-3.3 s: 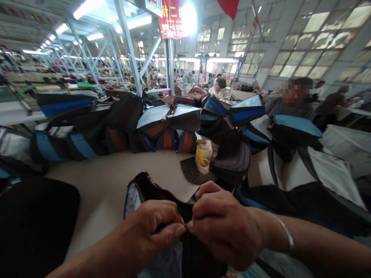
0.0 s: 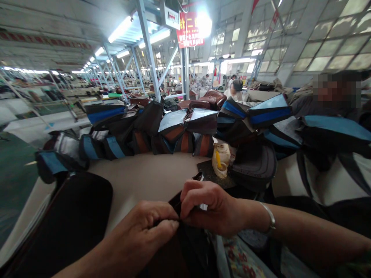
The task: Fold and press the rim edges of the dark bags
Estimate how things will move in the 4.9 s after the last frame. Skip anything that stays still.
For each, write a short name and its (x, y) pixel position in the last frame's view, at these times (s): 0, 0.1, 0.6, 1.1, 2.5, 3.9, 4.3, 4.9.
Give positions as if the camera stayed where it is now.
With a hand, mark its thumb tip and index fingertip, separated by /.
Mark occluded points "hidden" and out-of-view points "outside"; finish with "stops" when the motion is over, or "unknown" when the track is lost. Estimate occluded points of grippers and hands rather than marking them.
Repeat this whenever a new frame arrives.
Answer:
dark bag with brown panel and floral lining: (181, 247) (178, 248) (189, 251) (184, 249) (119, 207) hidden hidden (152, 212)
left hand: (175, 221)/(170, 241) (175, 211)/(164, 236) (183, 233)/(167, 252) (164, 209)/(170, 233) (176, 197)/(174, 185) unknown
right hand: (186, 223)/(188, 224) (191, 225)/(190, 229) (192, 206)/(186, 213) (188, 218)/(201, 228) (167, 220)/(180, 212) unknown

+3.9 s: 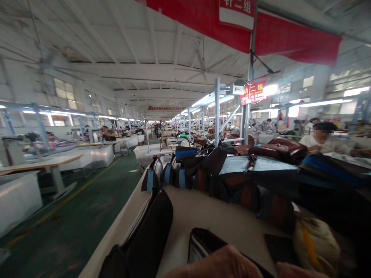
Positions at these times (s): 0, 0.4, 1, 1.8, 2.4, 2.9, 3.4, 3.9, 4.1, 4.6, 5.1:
dark bag with brown panel and floral lining: hidden hidden (235, 259) outside outside outside outside outside outside outside outside

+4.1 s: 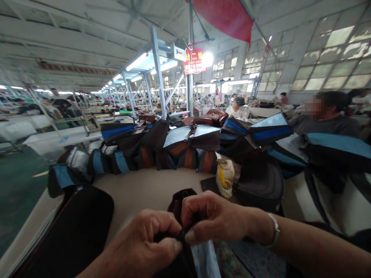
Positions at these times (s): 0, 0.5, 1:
left hand: (177, 246)/(177, 254) (178, 251)/(178, 256) (177, 246)/(177, 263)
right hand: (185, 253)/(189, 235) (193, 244)/(188, 234) (195, 240)/(192, 242)

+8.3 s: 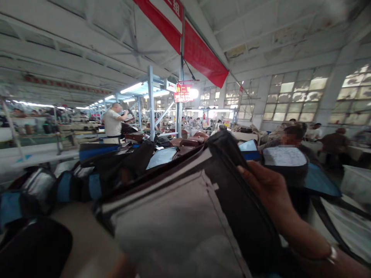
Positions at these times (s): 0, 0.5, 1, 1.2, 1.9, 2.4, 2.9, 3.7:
dark bag with light blue and gray lining: (191, 216) (154, 227) (169, 244) (167, 271) outside outside outside outside
right hand: (236, 171)/(238, 181) (189, 227)/(185, 233) (198, 267)/outside outside outside outside outside outside

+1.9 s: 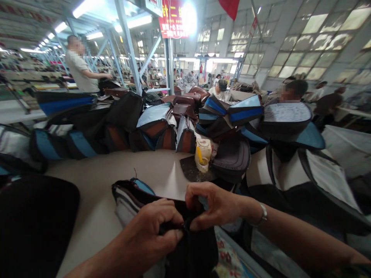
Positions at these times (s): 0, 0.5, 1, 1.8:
left hand: (176, 234)/(182, 239) (180, 239)/(183, 241) (183, 224)/(188, 235) (194, 228)/(184, 251)
right hand: (193, 240)/(191, 215) (192, 240)/(194, 230) (195, 229)/(195, 227) (201, 249)/(207, 254)

